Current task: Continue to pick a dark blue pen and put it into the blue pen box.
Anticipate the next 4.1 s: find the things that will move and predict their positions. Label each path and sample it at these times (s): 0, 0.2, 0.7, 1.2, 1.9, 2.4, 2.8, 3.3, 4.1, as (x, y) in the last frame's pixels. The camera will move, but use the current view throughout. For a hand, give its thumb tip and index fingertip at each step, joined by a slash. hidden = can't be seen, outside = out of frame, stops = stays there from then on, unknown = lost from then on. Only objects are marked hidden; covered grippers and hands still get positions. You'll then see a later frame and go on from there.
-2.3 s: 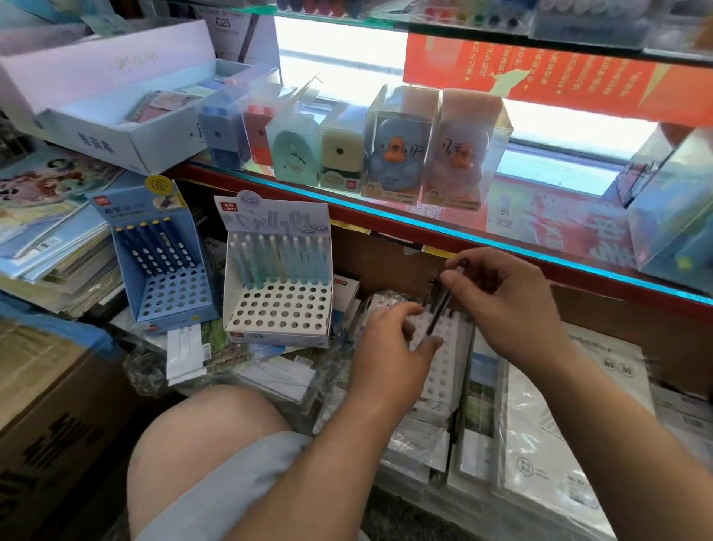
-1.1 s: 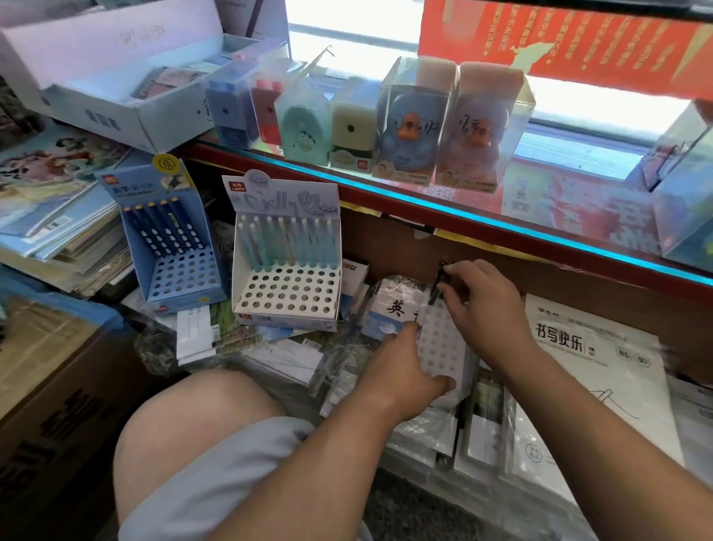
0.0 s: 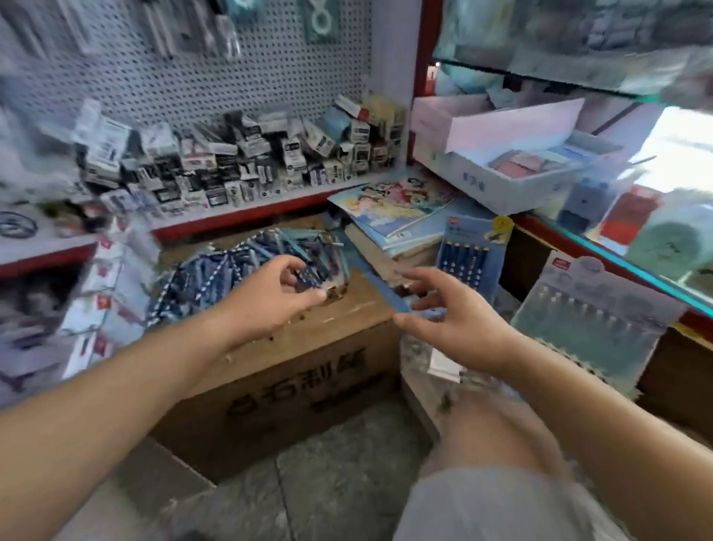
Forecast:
bunch of dark blue dotted pens: hidden hidden (244, 306) (242, 307) (229, 307) (240, 309) (241, 305) (230, 303) (218, 306)
left hand: (331, 287)/(310, 267) (264, 299)/(237, 272) (233, 320)/(224, 296) (237, 302)/(240, 300) (233, 294)/(240, 303) (245, 302)/(250, 303) (248, 304)/(251, 300) (239, 300)/(242, 299) (228, 307)/(227, 303)
right hand: (392, 312)/(399, 269) (312, 300)/(321, 269) (283, 303)/(292, 297) (284, 295)/(298, 308) (263, 301)/(269, 305) (291, 306)/(300, 306) (300, 293)/(304, 299) (245, 323)/(254, 324) (256, 317)/(266, 319)

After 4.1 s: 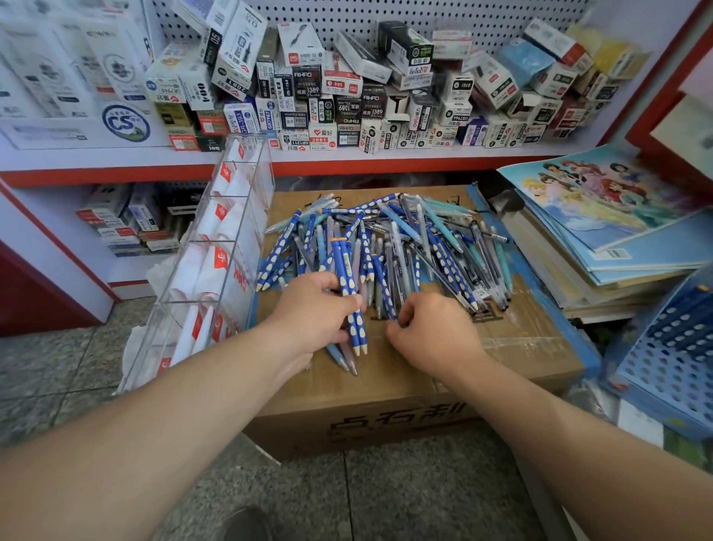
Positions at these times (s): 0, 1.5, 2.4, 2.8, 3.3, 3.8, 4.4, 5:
bunch of dark blue dotted pens: (348, 293) (335, 278) (376, 292) (381, 290) (379, 290) (417, 287) (638, 314) (652, 329)
dark blue dotted pen: (442, 260) (442, 260) (442, 260) (444, 257) (442, 260) (486, 267) outside outside
left hand: (361, 299)/(361, 293) (349, 287)/(352, 277) (397, 302)/(392, 291) (398, 304)/(395, 288) (395, 305)/(393, 289) (436, 303)/(432, 287) (664, 342)/(657, 321) (670, 354)/(668, 337)
right hand: (388, 318)/(403, 326) (383, 267)/(392, 268) (458, 278)/(455, 283) (451, 277)/(462, 287) (447, 277)/(458, 295) (475, 282)/(484, 266) outside outside

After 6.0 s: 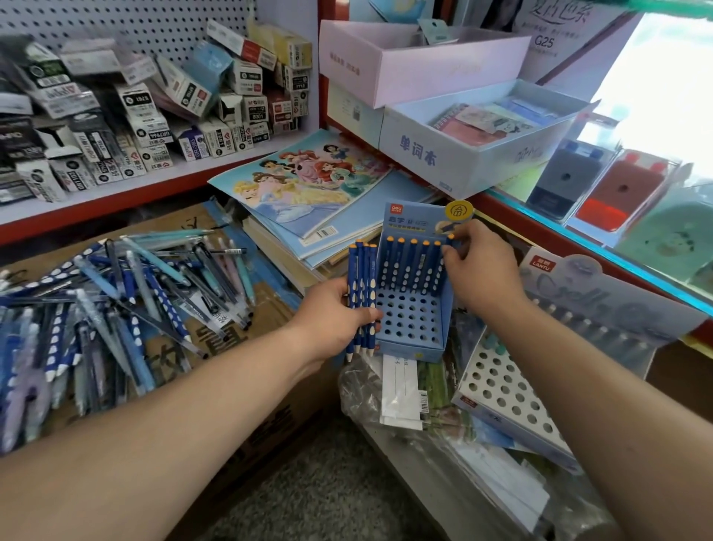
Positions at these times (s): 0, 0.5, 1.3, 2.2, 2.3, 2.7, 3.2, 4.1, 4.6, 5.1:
bunch of dark blue dotted pens: (362, 298) (359, 300) (366, 301) (343, 304) (343, 304) (346, 308) (347, 302) (346, 308) (346, 310) (359, 309)
dark blue dotted pen: hidden hidden hidden hidden hidden hidden (376, 284) (395, 269) (395, 275) hidden
left hand: (378, 314)/(375, 298) (374, 316)/(370, 298) (381, 319)/(379, 299) (357, 317)/(357, 301) (358, 317)/(357, 303) (359, 324)/(359, 307) (367, 319)/(365, 302) (365, 325)/(364, 304) (366, 327)/(363, 309) (379, 325)/(381, 307)
right hand: (447, 243)/(449, 233) (449, 240)/(452, 246) (404, 252)/(404, 247) (396, 246)/(398, 260) (391, 248)/(395, 261) (390, 263)/(389, 265) (376, 254)/(376, 258) (395, 249)/(401, 245) (390, 259)/(403, 262) (367, 272)/(365, 276)

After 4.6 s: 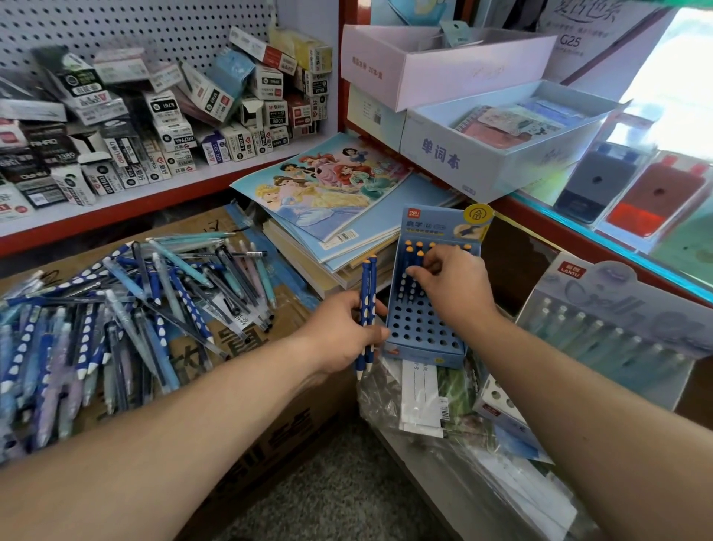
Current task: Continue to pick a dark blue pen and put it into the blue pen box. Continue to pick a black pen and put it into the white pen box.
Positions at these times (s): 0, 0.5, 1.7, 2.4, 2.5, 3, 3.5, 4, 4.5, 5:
bunch of dark blue dotted pens: (367, 315) (380, 313) (384, 301) hidden hidden hidden hidden hidden hidden hidden
dark blue dotted pen: hidden (387, 302) (425, 279) (429, 276) (429, 276) (429, 276) (429, 276) (429, 276) (429, 276) hidden
dark blue dotted pen: hidden hidden hidden (443, 262) (450, 264) (445, 273) (443, 274) (439, 279) hidden hidden
left hand: (387, 331)/(384, 314) (400, 330)/(402, 312) (395, 318)/(392, 302) (413, 310)/(403, 284) (407, 313)/(392, 276) (405, 342)/(396, 298) (407, 339)/(394, 292) (404, 336)/(393, 295) (403, 312)/(381, 263) (192, 387)/(130, 327)
right hand: (410, 263)/(423, 266) (389, 276)/(387, 280) (424, 265)/(432, 267) (444, 233)/(445, 246) (454, 233)/(454, 242) (443, 256)/(446, 250) (439, 258)/(446, 259) (432, 270)/(440, 264) (432, 263)/(439, 255) (217, 343)/(228, 292)

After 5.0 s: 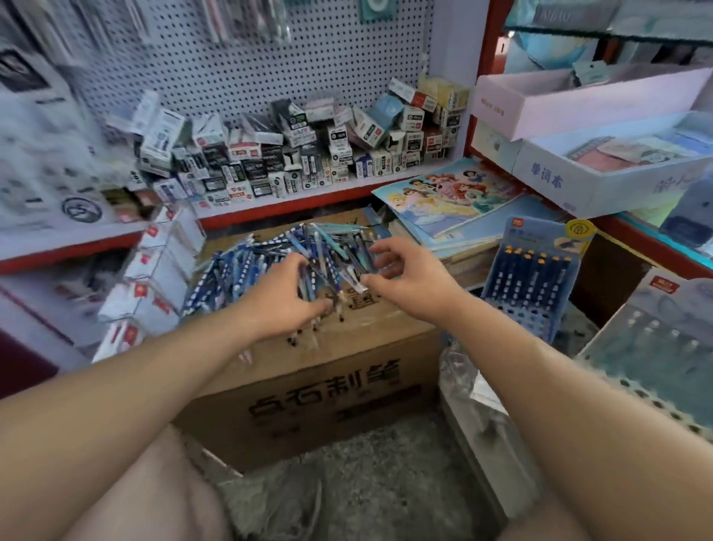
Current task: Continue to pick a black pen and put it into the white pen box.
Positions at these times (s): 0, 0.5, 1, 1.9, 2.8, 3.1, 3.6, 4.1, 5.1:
bunch of black gel pens: hidden hidden hidden (252, 295) (272, 303) (273, 302) (258, 309) (265, 311) (276, 310)
left hand: (338, 301)/(310, 262) (244, 332)/(225, 296) (253, 329)/(242, 292) (258, 296)/(264, 308) (276, 309)/(282, 301) (276, 303)/(286, 302) (262, 303)/(267, 305) (270, 307)/(274, 309) (285, 316)/(287, 306)
right hand: (360, 273)/(368, 249) (296, 314)/(305, 293) (272, 321)/(287, 308) (267, 325)/(262, 318) (282, 313)/(286, 314) (275, 312)/(278, 315) (279, 329)/(302, 326) (304, 315)/(315, 331) (338, 293)/(340, 296)

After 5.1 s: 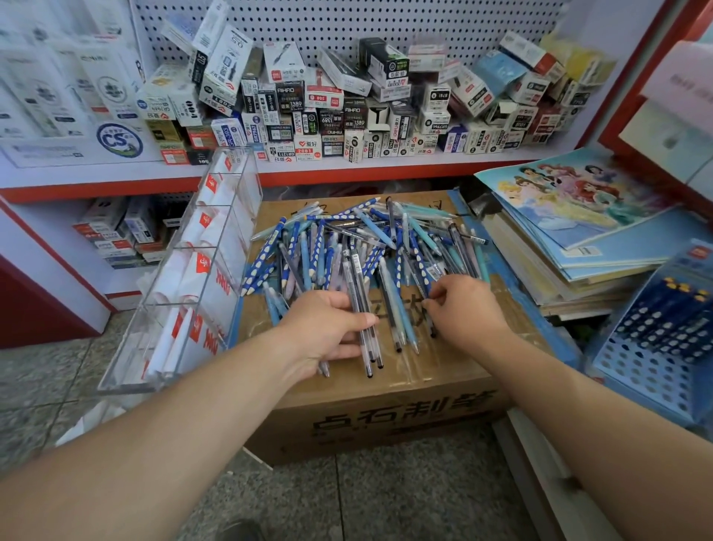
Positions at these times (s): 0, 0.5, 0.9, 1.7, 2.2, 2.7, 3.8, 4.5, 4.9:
bunch of black gel pens: (362, 312) (384, 307) (386, 302) (396, 300) (462, 307) (668, 342) outside outside outside
black gel pen: hidden hidden hidden (456, 264) (505, 285) outside hidden outside outside
left hand: (375, 324)/(374, 308) (392, 313)/(396, 306) (400, 308)/(397, 301) (410, 306)/(407, 296) (479, 321)/(475, 309) (695, 367)/(687, 352) outside outside outside
right hand: (430, 298)/(430, 302) (400, 318)/(402, 321) (403, 315)/(402, 321) (463, 276)/(472, 287) (504, 313)/(506, 304) outside unknown

